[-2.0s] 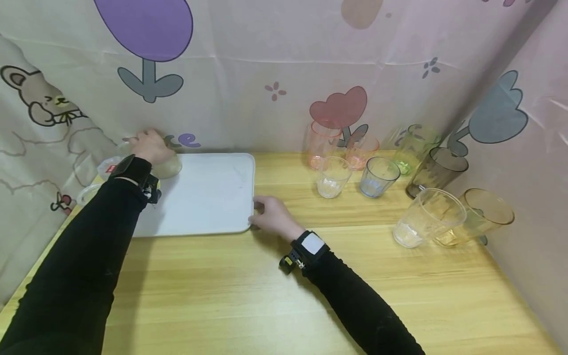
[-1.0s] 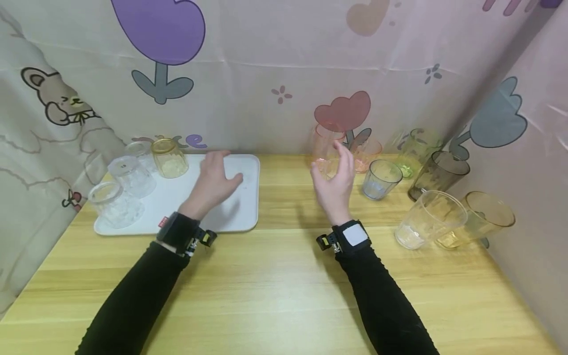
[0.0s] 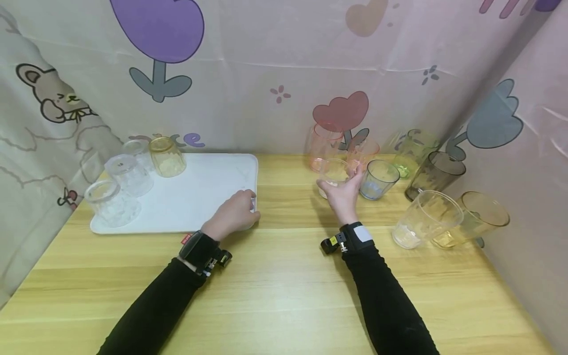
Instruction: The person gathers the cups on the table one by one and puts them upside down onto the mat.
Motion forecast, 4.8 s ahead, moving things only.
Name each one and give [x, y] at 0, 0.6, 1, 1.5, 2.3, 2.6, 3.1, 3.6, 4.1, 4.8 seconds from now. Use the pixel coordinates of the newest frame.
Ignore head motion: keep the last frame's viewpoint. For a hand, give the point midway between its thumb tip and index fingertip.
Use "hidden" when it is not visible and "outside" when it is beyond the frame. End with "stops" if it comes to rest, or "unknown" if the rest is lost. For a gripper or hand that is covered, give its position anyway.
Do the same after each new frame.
small clear glass: [335, 177] [334, 177] [330, 175] [306, 174] [276, 177] [271, 172] [228, 148] [191, 138] [176, 165] [167, 175]
left hand: [258, 206] [258, 207] [259, 207] [266, 192] [273, 183] [268, 178] [226, 144] [189, 129] [172, 147] [161, 162]
right hand: [346, 171] [341, 174] [338, 170] [320, 163] [286, 170] [283, 174] [270, 187] [256, 203] stops

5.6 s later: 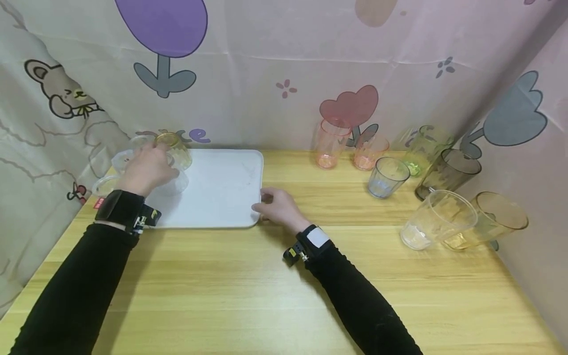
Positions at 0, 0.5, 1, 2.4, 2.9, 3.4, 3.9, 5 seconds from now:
tall pink glass: [331, 143] [331, 143] [331, 143] [330, 141] [328, 146] [316, 148] [282, 145] [246, 144]
left hand: [170, 160] [210, 160] [259, 175] [265, 197] [265, 196] [265, 171] [269, 158] [249, 144]
right hand: [259, 199] [280, 161] [337, 121] [334, 143] [337, 145] [331, 142] [300, 141] [283, 148]

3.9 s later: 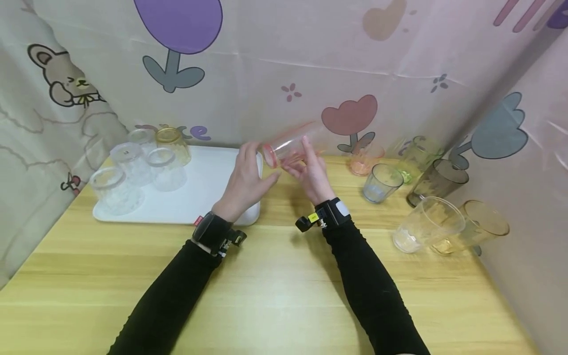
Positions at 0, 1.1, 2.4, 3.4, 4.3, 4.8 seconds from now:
tall pink glass: [293, 145] [266, 141] [183, 170] [162, 184] stops
left hand: [273, 157] [256, 143] [175, 142] [150, 166] [174, 136] [217, 141]
right hand: [304, 143] [286, 149] [261, 193] [261, 195] [270, 180] [316, 153]

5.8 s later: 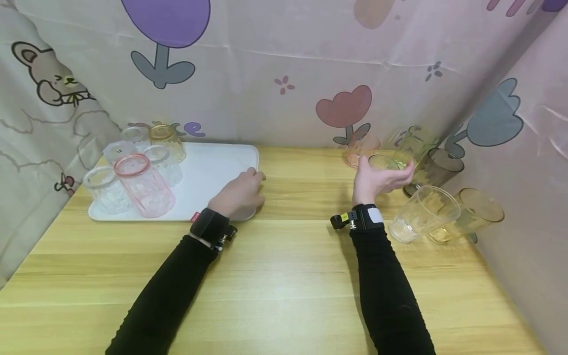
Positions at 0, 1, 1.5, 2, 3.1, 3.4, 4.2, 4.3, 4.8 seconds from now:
small blue-gray glass: [381, 169] [382, 171] [374, 164] [351, 157] [286, 157] [282, 160] [262, 145] [258, 144] [229, 137]
left hand: [265, 188] [263, 193] [262, 194] [266, 176] [280, 166] [279, 165] [260, 146] [257, 144] [228, 127]
right hand: [396, 157] [389, 170] [384, 161] [366, 149] [297, 151] [291, 153] [283, 166] [279, 172] [264, 187]

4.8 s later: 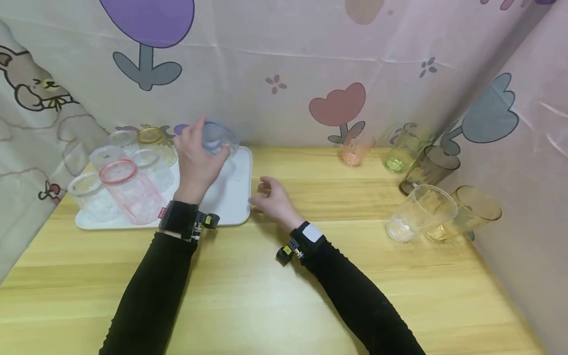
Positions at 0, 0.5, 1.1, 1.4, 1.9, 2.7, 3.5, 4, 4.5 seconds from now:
small blue-gray glass: [219, 140] [201, 141] [199, 147] [196, 144] [195, 142] [191, 148] stops
left hand: [218, 129] [199, 127] [194, 135] [191, 135] [192, 133] [246, 149] [252, 185] [252, 191] [253, 191]
right hand: [258, 189] [250, 198] [251, 200] [250, 200] [250, 200] [304, 139] [375, 130] [374, 142] [366, 143]

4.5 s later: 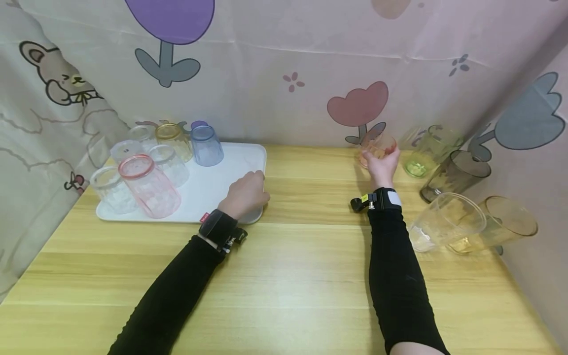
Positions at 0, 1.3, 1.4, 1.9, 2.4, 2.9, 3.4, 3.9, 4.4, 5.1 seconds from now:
small pink glass: [376, 150] [356, 134] [350, 133] [308, 131] [278, 142] [276, 143] [250, 131] [227, 130] [218, 138] [209, 162]
left hand: [266, 191] [265, 191] [266, 187] [271, 157] [278, 151] [273, 147] [250, 130] [229, 126] [218, 128] [212, 145]
right hand: [387, 144] [367, 127] [362, 125] [321, 128] [292, 140] [286, 142] [280, 154] [264, 188] [263, 193] [263, 194]

